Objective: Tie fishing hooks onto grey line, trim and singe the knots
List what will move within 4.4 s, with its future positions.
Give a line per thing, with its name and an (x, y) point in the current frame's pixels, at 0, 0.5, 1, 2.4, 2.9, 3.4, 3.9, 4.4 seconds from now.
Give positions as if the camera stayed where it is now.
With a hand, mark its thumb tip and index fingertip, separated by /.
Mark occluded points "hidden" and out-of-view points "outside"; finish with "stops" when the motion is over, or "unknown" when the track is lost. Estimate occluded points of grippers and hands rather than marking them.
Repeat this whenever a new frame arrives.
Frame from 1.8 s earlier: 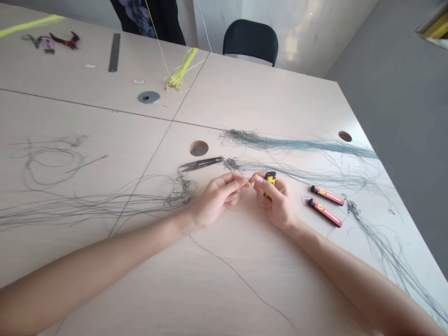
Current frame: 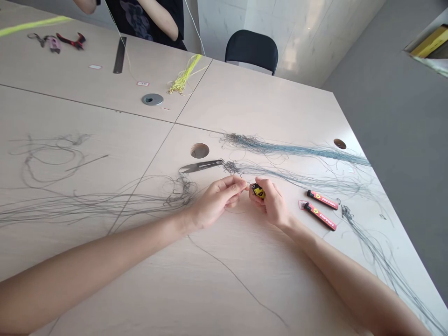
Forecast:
yellow lighter: (258, 191) (258, 192) (258, 192) (431, 163) (413, 185) outside (380, 307) (235, 226)
black thread snips: (202, 166) (202, 166) (202, 166) (202, 166) (202, 166) (202, 166) (202, 163) (176, 139)
grey fishing line with hook: (211, 256) (211, 255) (210, 256) (297, 151) (317, 177) hidden hidden hidden
left hand: (251, 182)/(243, 192) (249, 181)/(242, 191) (248, 180)/(241, 190) (184, 127)/(181, 136) (230, 161)/(225, 168) (220, 160)/(212, 161) (202, 168)/(200, 165) (185, 143)/(181, 141)
right hand: (252, 176)/(263, 197) (253, 176)/(263, 197) (254, 176)/(263, 199) (387, 153)/(429, 183) (388, 174)/(399, 185) (416, 185)/(423, 196) (360, 304)/(344, 285) (226, 232)/(221, 218)

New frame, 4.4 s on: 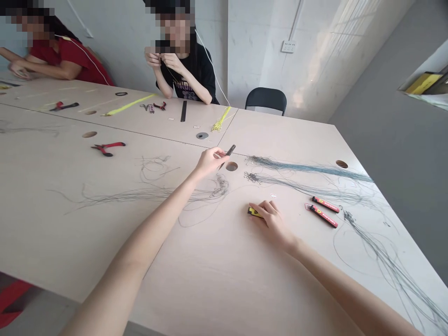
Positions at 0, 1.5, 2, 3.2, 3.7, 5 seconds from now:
yellow lighter: (256, 213) (243, 196) stops
black thread snips: (227, 155) (254, 181) stops
left hand: (229, 158)/(226, 157) (216, 175)/(217, 174) (216, 175)/(218, 174) (220, 177)/(218, 177) (221, 177)/(219, 177) (218, 171)/(217, 172)
right hand: (251, 215)/(247, 207) (253, 185)/(250, 181) (244, 193)/(250, 191) (246, 189)/(256, 192) stops

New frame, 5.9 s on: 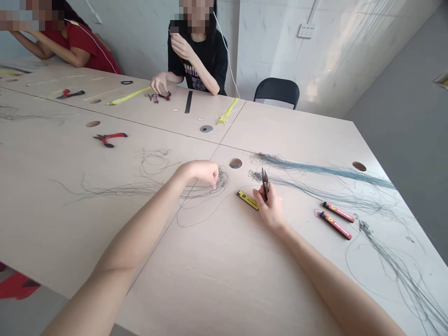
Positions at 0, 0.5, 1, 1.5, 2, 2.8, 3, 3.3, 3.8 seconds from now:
black thread snips: (265, 184) (265, 183) (264, 183) (264, 183) (267, 183) (244, 170) (247, 169) stops
left hand: (213, 188)/(212, 188) (223, 185)/(222, 185) (221, 185)/(221, 185) (220, 188)/(220, 186) (226, 180)/(224, 181) (227, 176)/(226, 178) (226, 175)/(226, 177) (228, 176)/(228, 179) (227, 179)/(226, 181)
right hand: (255, 190)/(262, 195) (256, 190)/(262, 195) (255, 190)/(262, 195) (255, 190)/(261, 195) (255, 192)/(261, 195) (227, 181)/(239, 181) (230, 179)/(237, 180) (231, 177)/(243, 180) (232, 180)/(242, 181)

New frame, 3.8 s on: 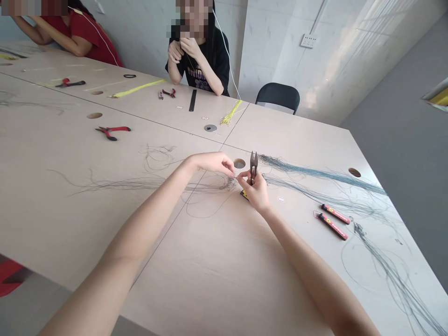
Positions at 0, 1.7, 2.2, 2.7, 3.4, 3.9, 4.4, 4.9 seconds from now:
black thread snips: (253, 167) hidden (300, 179) (290, 180) (284, 186) (282, 181) (279, 183) (283, 180)
grey fishing line with hook: (221, 186) (238, 169) (273, 186) (267, 191) (263, 194) (262, 190) stops
left hand: (234, 177)/(232, 179) (209, 172)/(208, 167) (263, 191)/(266, 191) (263, 194)/(265, 191) (260, 191)/(261, 196) stops

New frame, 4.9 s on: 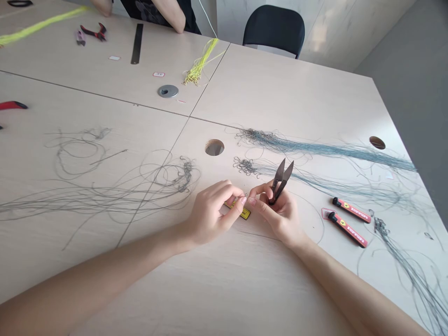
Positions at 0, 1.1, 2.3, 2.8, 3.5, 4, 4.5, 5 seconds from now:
black thread snips: (280, 181) (284, 181) (287, 181) (273, 198) (273, 200) (272, 199) (271, 199) (269, 184)
grey fishing line with hook: (247, 198) (249, 197) (268, 176) (260, 180) (260, 180) (260, 180) (260, 180) (282, 272)
left hand: (242, 197)/(240, 207) (244, 199)/(240, 212) (260, 174)/(259, 184) (256, 184)/(259, 192) (257, 186)/(259, 195) (257, 185)/(260, 195) (257, 186)/(258, 195) (277, 265)/(268, 267)
right hand: (251, 197)/(270, 201) (251, 194)/(272, 200) (295, 177)/(272, 175) (277, 180)/(262, 199) (273, 183)/(264, 204) (271, 184)/(264, 204) (271, 184)/(263, 205) (266, 182)/(256, 187)

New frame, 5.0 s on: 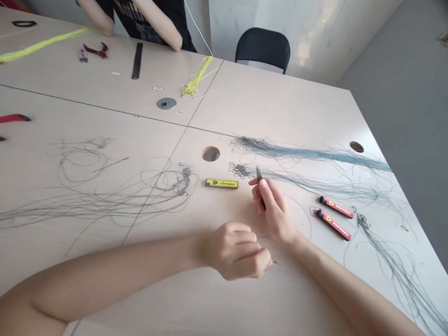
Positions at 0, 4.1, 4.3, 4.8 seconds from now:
yellow lighter: (222, 184) (222, 184) (222, 184) (224, 169)
black thread snips: (261, 186) (231, 205) stops
grey fishing line with hook: (273, 261) (249, 198) (244, 193) (227, 178)
left hand: (269, 256)/(261, 259) (243, 202)/(241, 213) (239, 199)/(237, 209) (225, 181)/(225, 186)

